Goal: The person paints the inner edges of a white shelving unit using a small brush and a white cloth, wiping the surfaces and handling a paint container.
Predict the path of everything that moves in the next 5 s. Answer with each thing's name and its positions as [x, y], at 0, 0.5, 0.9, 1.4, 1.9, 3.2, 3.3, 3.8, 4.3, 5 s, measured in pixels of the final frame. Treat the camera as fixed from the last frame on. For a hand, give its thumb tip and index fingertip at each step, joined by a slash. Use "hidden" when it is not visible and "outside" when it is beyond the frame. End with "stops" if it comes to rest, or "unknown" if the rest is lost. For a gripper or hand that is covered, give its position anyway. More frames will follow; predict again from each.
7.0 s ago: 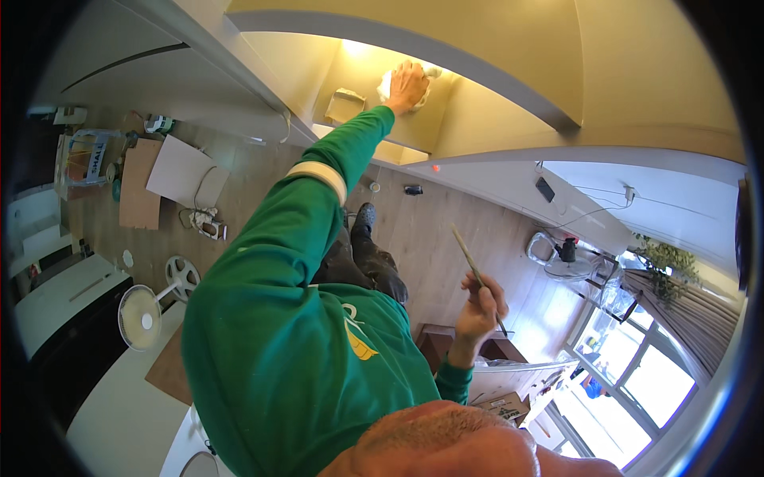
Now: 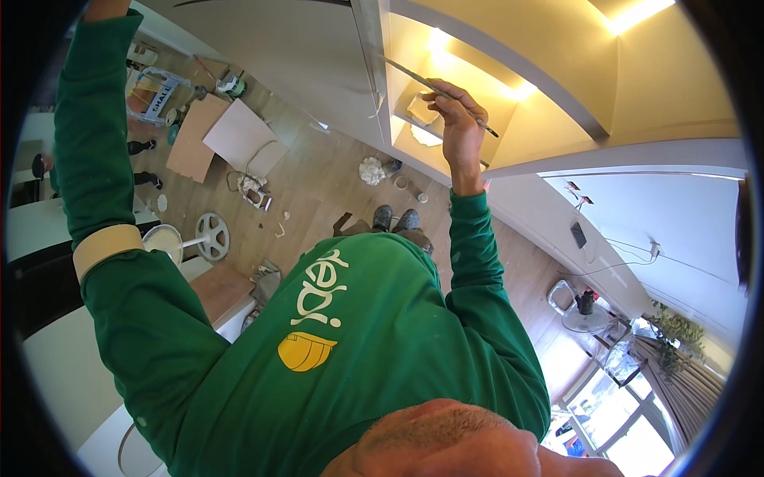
thin paintbrush: [439, 92] [436, 107] [461, 119] [532, 175] [511, 185] [466, 17] [467, 24] [459, 45] [460, 52] [453, 67]
crumpled white cloth: hidden hidden hidden [414, 125] [420, 102] hidden hidden hidden hidden hidden
right hand: [442, 100]/[433, 83] [434, 109]/[426, 96] [465, 126]/[456, 110] [533, 188]/[533, 166] [514, 195]/[512, 176] [472, 13]/[453, 1] [474, 21]/[454, 9] [458, 44]/[445, 31] [454, 61]/[447, 38] [446, 71]/[437, 53]

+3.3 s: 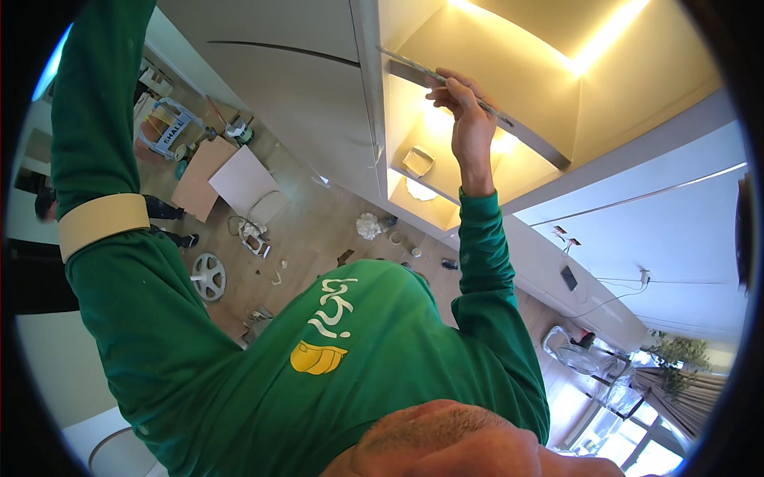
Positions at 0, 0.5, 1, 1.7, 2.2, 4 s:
thin paintbrush: [449, 82] [443, 100] [443, 106] [439, 119] [433, 124] [347, 159]
left hand: outside outside outside outside outside [360, 166]/[366, 163]
right hand: [454, 80]/[439, 71] [442, 99]/[433, 89] [439, 113]/[434, 95] [434, 122]/[427, 108] [429, 128]/[424, 115] [370, 179]/[381, 156]

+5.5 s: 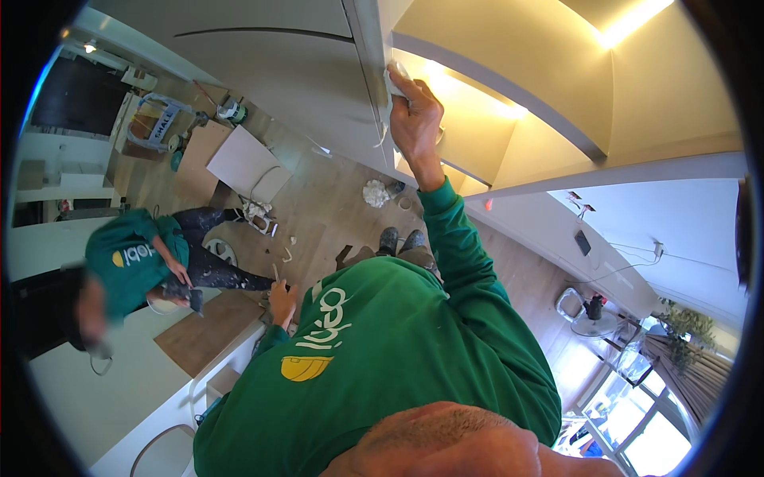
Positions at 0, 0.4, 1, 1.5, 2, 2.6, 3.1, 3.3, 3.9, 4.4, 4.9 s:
thin paintbrush: [279, 286] [290, 222] [289, 223] [281, 254] [294, 252] [350, 234] [411, 216] [421, 196] [463, 167] [460, 156] [446, 160]
crumpled white cloth: [398, 81] [420, 205] [402, 82] [395, 88] [388, 72] [362, 201] [371, 200] [383, 196] [364, 230] [313, 289] [308, 264]
left hand: [294, 288]/[283, 280] [313, 222]/[299, 204] [303, 224]/[286, 203] [300, 253]/[281, 237] [310, 251]/[291, 233] [372, 208]/[366, 185] [352, 182]/[384, 171] [367, 183]/[404, 172] [366, 223]/[366, 214] [307, 276]/[306, 269] [303, 251]/[304, 248]
right hand: [402, 99]/[392, 69] [424, 170]/[416, 165] [393, 89]/[391, 69] [391, 89]/[390, 69] [382, 79]/[383, 56] [375, 178]/[370, 172] [412, 205]/[392, 193] [430, 212]/[409, 189] [466, 163]/[460, 160] [447, 150]/[445, 144] [456, 158]/[453, 151]

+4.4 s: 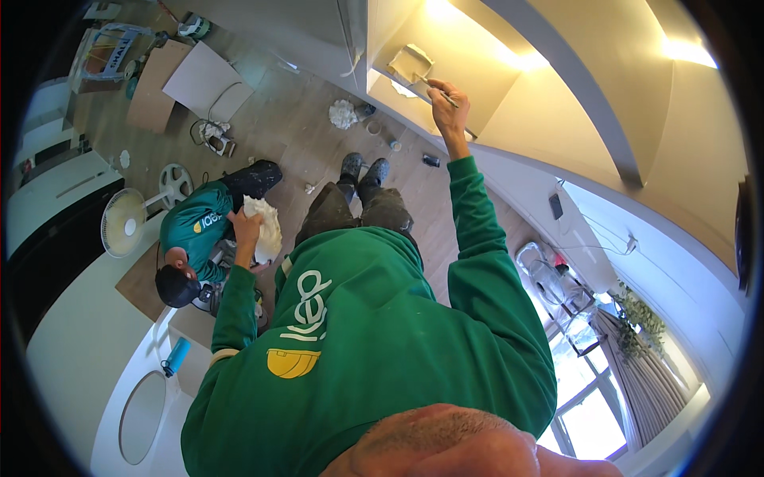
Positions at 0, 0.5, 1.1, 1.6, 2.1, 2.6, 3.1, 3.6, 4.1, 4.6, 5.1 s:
thin paintbrush: [446, 98] [429, 99] [679, 88] hidden hidden hidden hidden hidden hidden hidden hidden
crumpled white cloth: [264, 229] [257, 207] hidden hidden hidden hidden hidden hidden hidden hidden hidden
left hand: [258, 215]/[257, 206] [251, 192]/[253, 188] unknown
right hand: [432, 89]/[431, 81] [441, 100]/[439, 91] [697, 146]/[680, 60] unknown

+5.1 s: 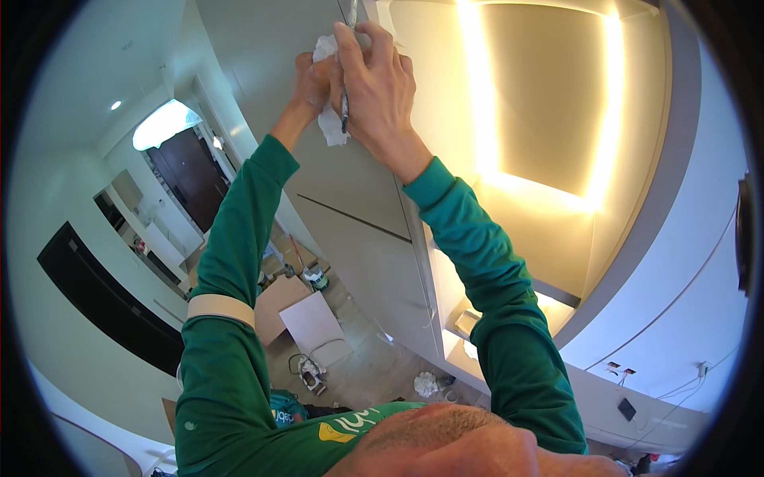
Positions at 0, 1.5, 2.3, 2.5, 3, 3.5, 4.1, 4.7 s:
thin paintbrush: [349, 54] [480, 267] [509, 300] [504, 314] [464, 308] [466, 83] [445, 65] [492, 246]
crumpled white cloth: [331, 110] [270, 8] [327, 168] [344, 286] [362, 361] [355, 394] [333, 419] [347, 421]
left hand: [344, 58]/[346, 66] outside [374, 122]/[346, 129] [363, 256]/[354, 260] [362, 319]/[363, 332] [367, 364]/[362, 374] [339, 390]/[337, 400] [351, 395]/[352, 401]
right hand: [344, 76]/[342, 29] [473, 280]/[475, 257] [497, 316]/[501, 293] [496, 330]/[499, 304] [468, 315]/[461, 289] [452, 60]/[443, 44] [434, 40]/[423, 25] [503, 252]/[490, 227]

